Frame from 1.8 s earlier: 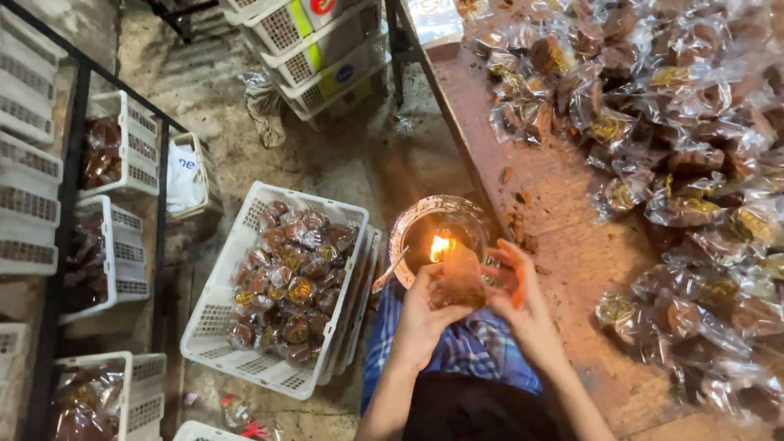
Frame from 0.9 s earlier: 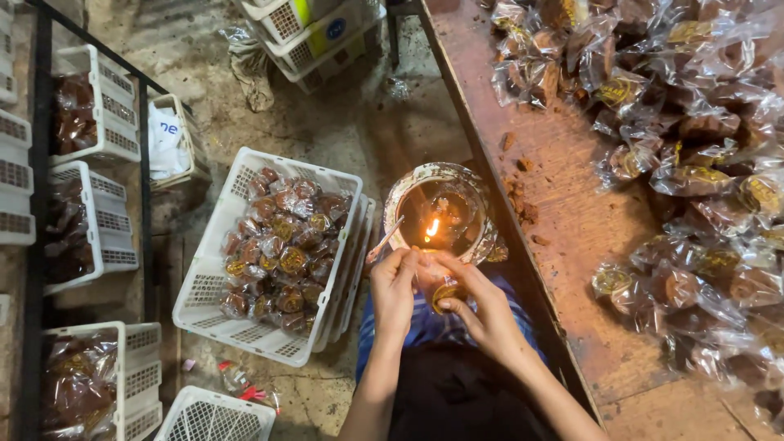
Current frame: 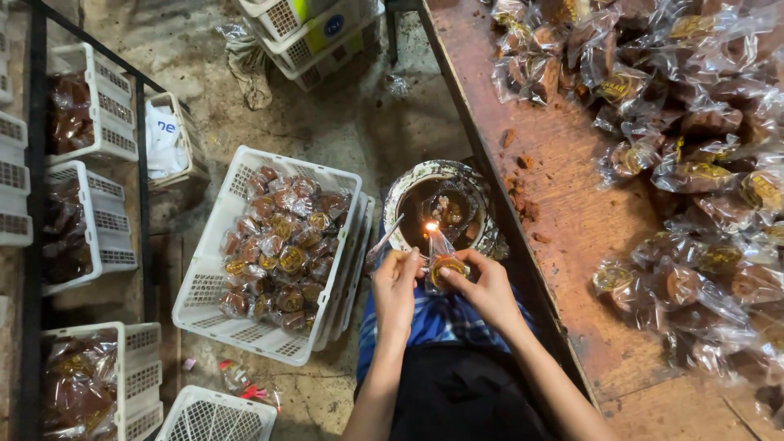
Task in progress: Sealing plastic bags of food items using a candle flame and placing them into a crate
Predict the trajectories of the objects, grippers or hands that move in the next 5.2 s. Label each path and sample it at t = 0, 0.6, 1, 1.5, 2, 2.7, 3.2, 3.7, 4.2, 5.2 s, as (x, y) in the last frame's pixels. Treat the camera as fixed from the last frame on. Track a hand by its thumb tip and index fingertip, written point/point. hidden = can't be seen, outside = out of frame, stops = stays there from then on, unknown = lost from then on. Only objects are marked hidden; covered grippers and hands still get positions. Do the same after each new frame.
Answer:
brown food in clear bag with gold label: (446, 266) (444, 292) (309, 244) hidden hidden hidden hidden hidden hidden hidden
brown food in clear bag with gold label: (630, 158) (630, 158) (625, 157) (597, 169) (480, 262) (457, 281) (439, 284) (450, 262) (456, 281) hidden
left hand: (416, 253)/(421, 265) (447, 278)/(429, 277) (283, 272)/(310, 262) (343, 265)/(359, 255) (489, 285)/(479, 256) (454, 264)/(451, 267) (414, 244)/(419, 262) (403, 250)/(409, 256) (445, 267)/(434, 269) (299, 264)/(323, 251)
right hand: (440, 275)/(445, 265) (449, 305)/(443, 295) (630, 172)/(596, 151) (603, 158)/(614, 165) (495, 238)/(529, 219) (442, 299)/(465, 243) (437, 298)/(433, 270) (447, 275)/(451, 259) (442, 298)/(450, 285) (686, 170)/(693, 167)

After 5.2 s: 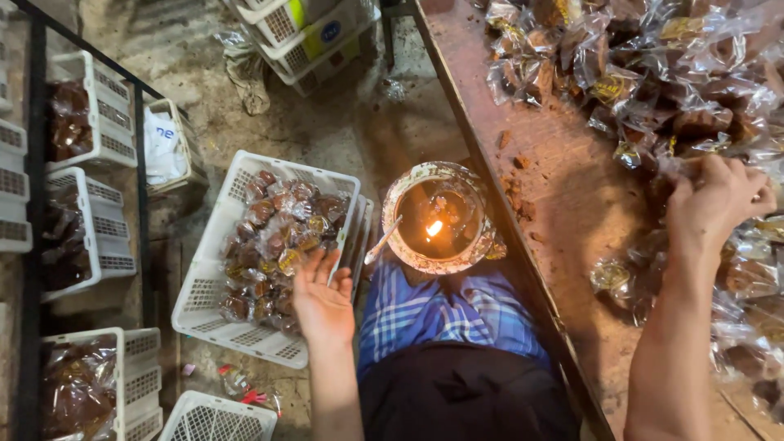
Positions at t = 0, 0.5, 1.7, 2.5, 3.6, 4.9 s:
brown food in clear bag with gold label: (698, 174) (483, 296) (448, 287) (454, 262) (448, 297) hidden
brown food in clear bag with gold label: (611, 278) (611, 278) (611, 278) (611, 278) (611, 278) (573, 244)
left hand: (297, 267)/(321, 254) (478, 287)/(495, 266) (430, 257)/(441, 268) (411, 266)/(417, 283) (435, 269)/(451, 274) (385, 263)/(405, 262)
right hand: (679, 171)/(686, 167) (496, 288)/(493, 300) (439, 305)/(437, 273) (449, 272)/(458, 257) (455, 315)/(454, 300) (581, 245)/(576, 223)

